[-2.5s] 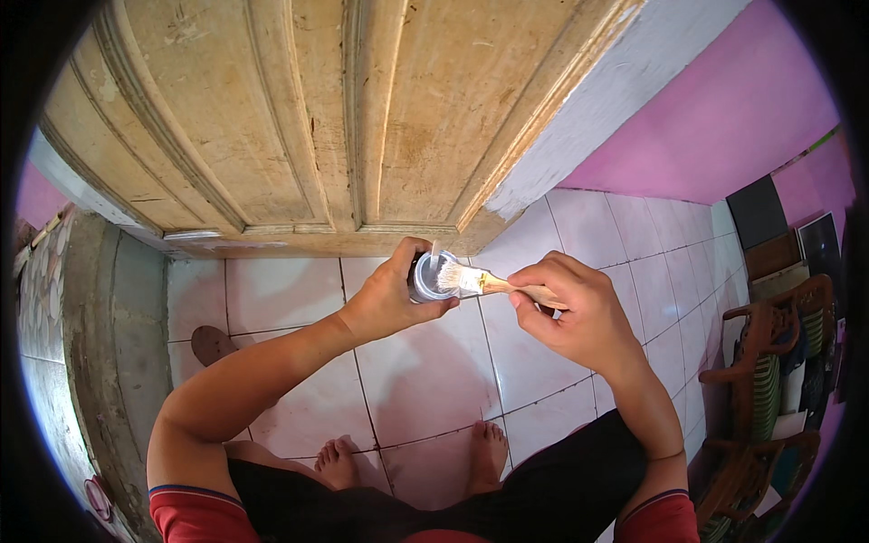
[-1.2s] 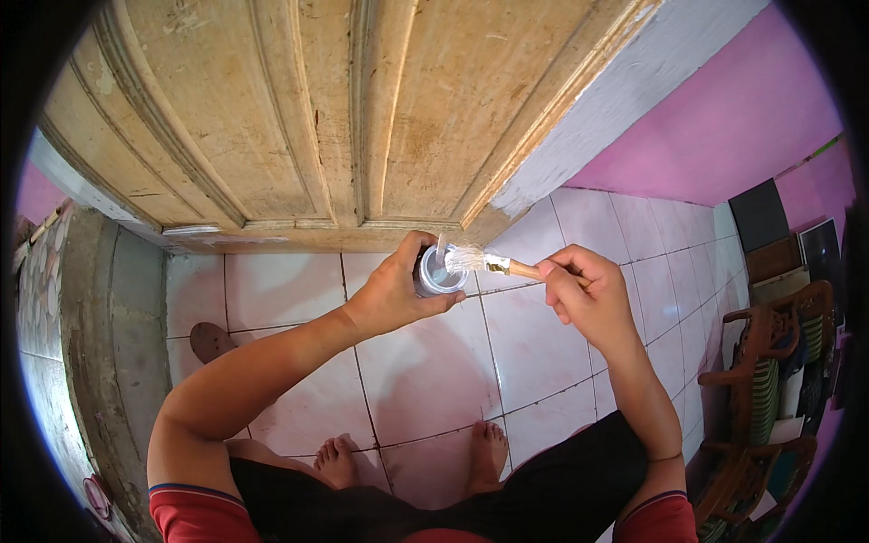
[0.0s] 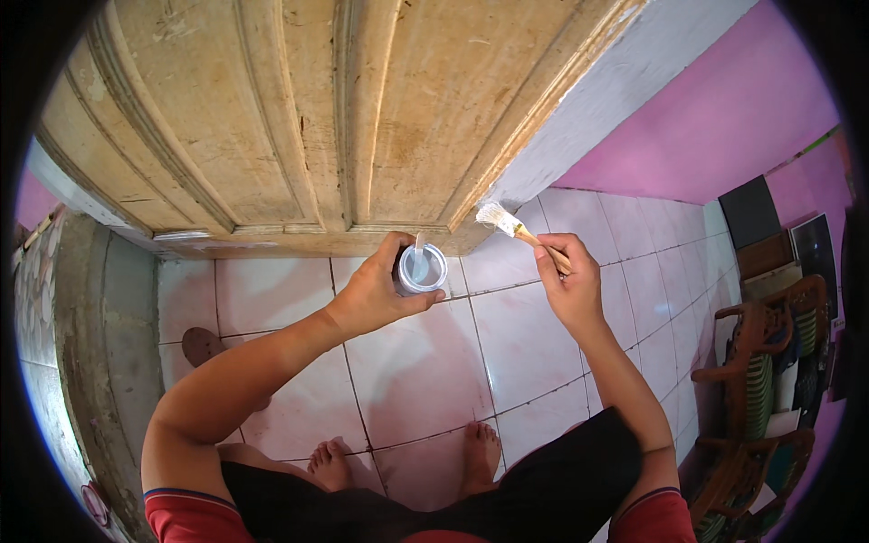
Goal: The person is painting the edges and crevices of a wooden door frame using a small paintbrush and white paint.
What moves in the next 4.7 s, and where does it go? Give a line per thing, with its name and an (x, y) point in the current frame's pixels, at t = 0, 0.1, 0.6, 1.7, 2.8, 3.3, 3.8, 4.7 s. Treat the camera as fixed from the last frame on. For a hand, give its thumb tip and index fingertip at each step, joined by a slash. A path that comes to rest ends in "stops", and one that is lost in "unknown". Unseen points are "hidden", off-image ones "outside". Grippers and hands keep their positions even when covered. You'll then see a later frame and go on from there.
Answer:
small plastic paint cup with stir stick: (421, 269) (417, 269) (382, 289) (299, 400) (301, 401) (301, 392) (313, 389) (318, 376)
small wooden-handled paintbrush: (523, 233) (534, 220) (506, 260) (476, 259) (494, 252) (517, 244) (518, 247) (532, 239)
left hand: (441, 299)/(416, 249) (437, 300)/(413, 250) (410, 325)/(386, 266) (353, 444)/(294, 353) (357, 440)/(288, 354) (354, 429)/(289, 347) (367, 430)/(305, 345) (368, 409)/(311, 336)
right hand: (541, 249)/(544, 239) (548, 241)/(552, 231) (519, 283)/(512, 270) (484, 283)/(477, 274) (500, 280)/(495, 267) (523, 276)/(517, 263) (524, 277)/(519, 263) (535, 269)/(530, 257)

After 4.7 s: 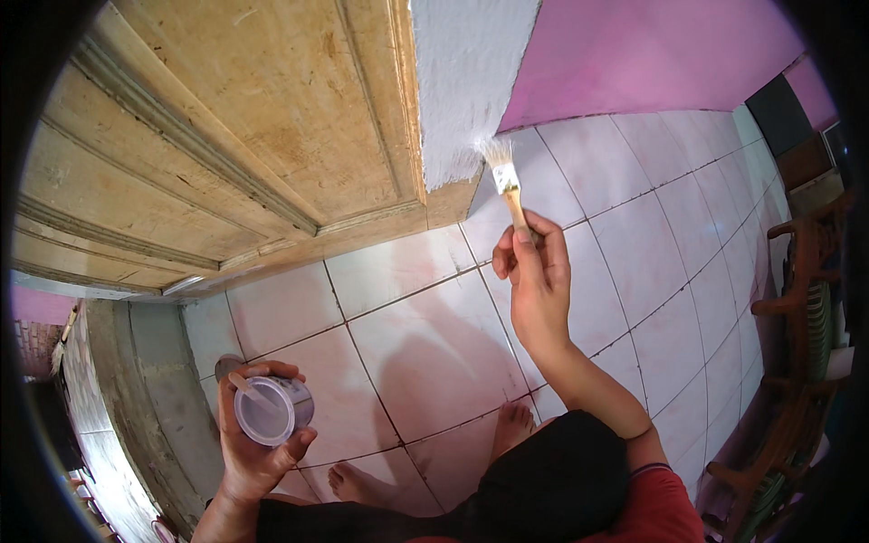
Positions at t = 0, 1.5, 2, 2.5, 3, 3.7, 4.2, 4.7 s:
small plastic paint cup with stir stick: (272, 409) (316, 314) (326, 316) (324, 322) (336, 309) (342, 295) (321, 307) (311, 317)
small wooden-handled paintbrush: (512, 195) (467, 257) (356, 334) (353, 336) (391, 295) (417, 290) (492, 247) (493, 211)
left hand: (322, 437)/(266, 369) (345, 338)/(310, 294) (353, 342)/(320, 294) (351, 346)/(315, 300) (360, 333)/(327, 289) (369, 320)/(339, 277) (350, 329)/(320, 293) (336, 338)/(318, 301)
right hand: (522, 233)/(515, 217) (517, 288)/(498, 258) (392, 350)/(381, 332) (382, 345)/(376, 334) (434, 291)/(420, 295) (456, 292)/(423, 290) (512, 271)/(497, 260) (504, 239)/(495, 224)

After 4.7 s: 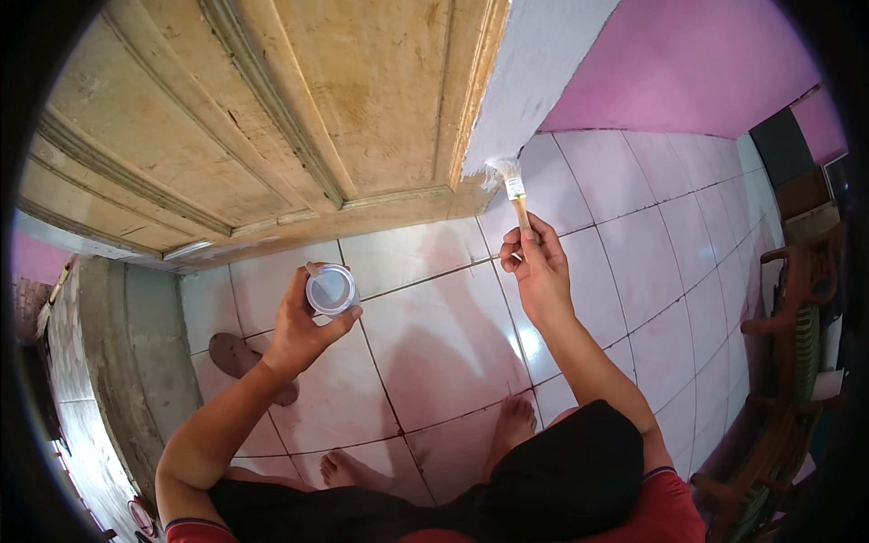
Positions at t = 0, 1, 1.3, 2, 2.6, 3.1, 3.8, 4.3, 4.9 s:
small wooden-handled paintbrush: (519, 202) (521, 200) (515, 225) (500, 220) (502, 211) (497, 207) (496, 229) (493, 229) (482, 226)
right hand: (528, 229)/(519, 215) (528, 224)/(521, 214) (521, 244)/(516, 236) (506, 237)/(502, 230) (506, 234)/(501, 223) (505, 228)/(498, 218) (502, 254)/(497, 244) (499, 250)/(493, 240) (488, 246)/(483, 238)

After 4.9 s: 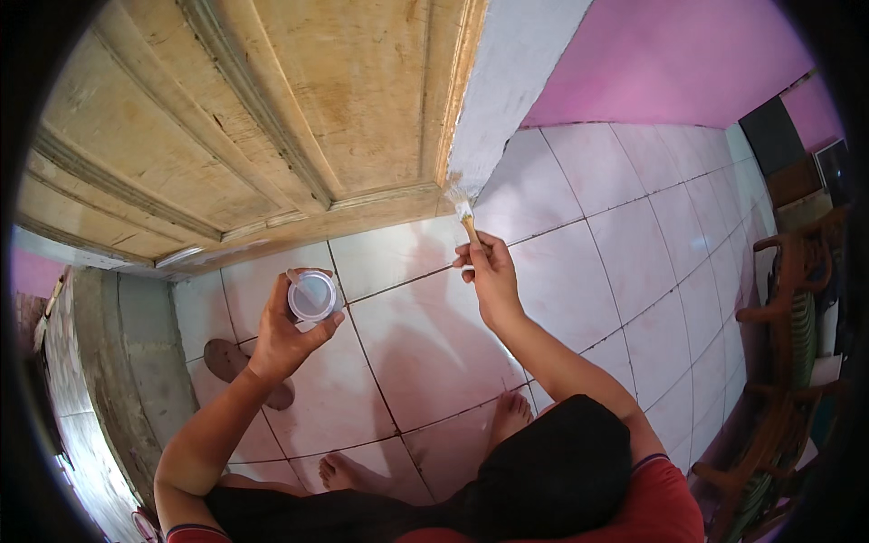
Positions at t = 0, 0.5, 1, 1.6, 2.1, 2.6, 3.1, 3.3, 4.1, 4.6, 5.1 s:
small wooden-handled paintbrush: (468, 223) (469, 215) (468, 210) (472, 204) (473, 211) (490, 194) (474, 230) (471, 230) (472, 233) (468, 236) (464, 236)
right hand: (475, 243)/(470, 235) (476, 234)/(471, 228) (477, 230)/(470, 223) (480, 234)/(473, 221) (480, 238)/(473, 227) (501, 230)/(491, 215) (482, 246)/(477, 242) (480, 247)/(475, 243) (478, 252)/(475, 248) (476, 253)/(472, 248) (471, 253)/(467, 247)

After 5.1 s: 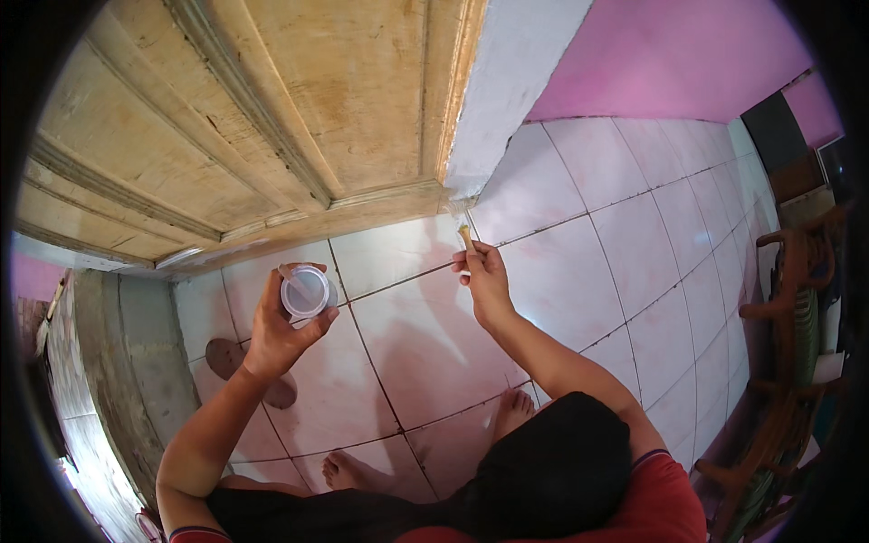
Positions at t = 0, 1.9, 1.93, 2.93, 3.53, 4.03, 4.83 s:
small plastic paint cup with stir stick: (306, 291) (306, 298) (306, 298) (311, 297) (310, 295) (317, 290) (353, 291)
small wooden-handled paintbrush: (464, 232) (464, 217) (467, 215) (490, 214) (505, 199) (535, 191) (400, 294)
left hand: (334, 312)/(313, 272) (335, 319)/(315, 277) (334, 318)/(314, 277) (338, 319)/(319, 277) (337, 317)/(317, 276) (343, 313)/(319, 271) (379, 319)/(353, 269)
right hand: (472, 249)/(468, 244) (471, 238)/(465, 232) (475, 239)/(469, 233) (497, 229)/(493, 226) (516, 221)/(508, 214) (566, 223)/(546, 211) (442, 288)/(423, 284)

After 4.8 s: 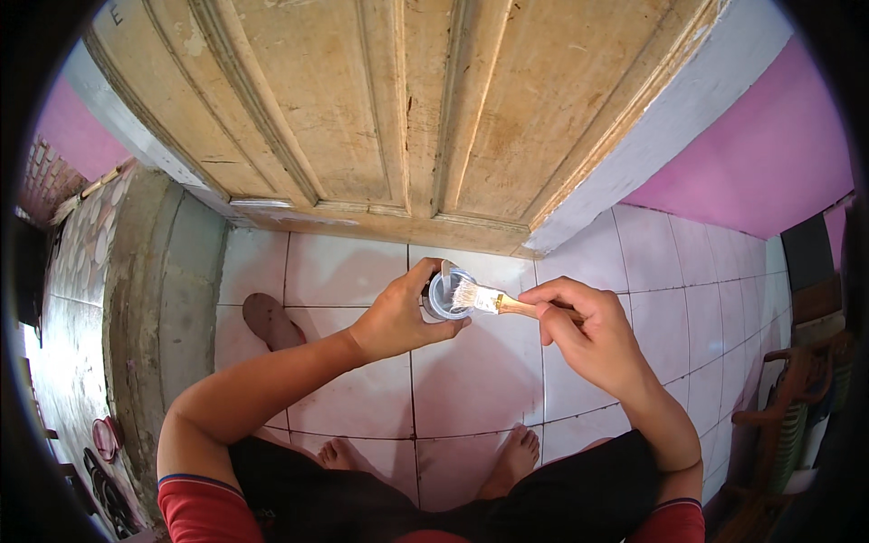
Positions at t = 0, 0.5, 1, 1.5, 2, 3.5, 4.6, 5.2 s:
small plastic paint cup with stir stick: (449, 293) (450, 294) (451, 291) (447, 291) (415, 291) (403, 296) stops
small wooden-handled paintbrush: (508, 304) (510, 302) (525, 296) (517, 305) (546, 302) (514, 277) (521, 282) (504, 279)
left hand: (464, 324)/(455, 275) (465, 324)/(455, 275) (467, 321)/(456, 272) (463, 319)/(451, 271) (428, 319)/(422, 278) (416, 323)/(413, 283) stops
right hand: (545, 309)/(528, 302) (549, 307)/(529, 302) (561, 300)/(539, 299) (549, 313)/(519, 310) (551, 319)/(539, 314) (515, 291)/(514, 288) (521, 294)/(520, 293) (508, 294)/(505, 293)

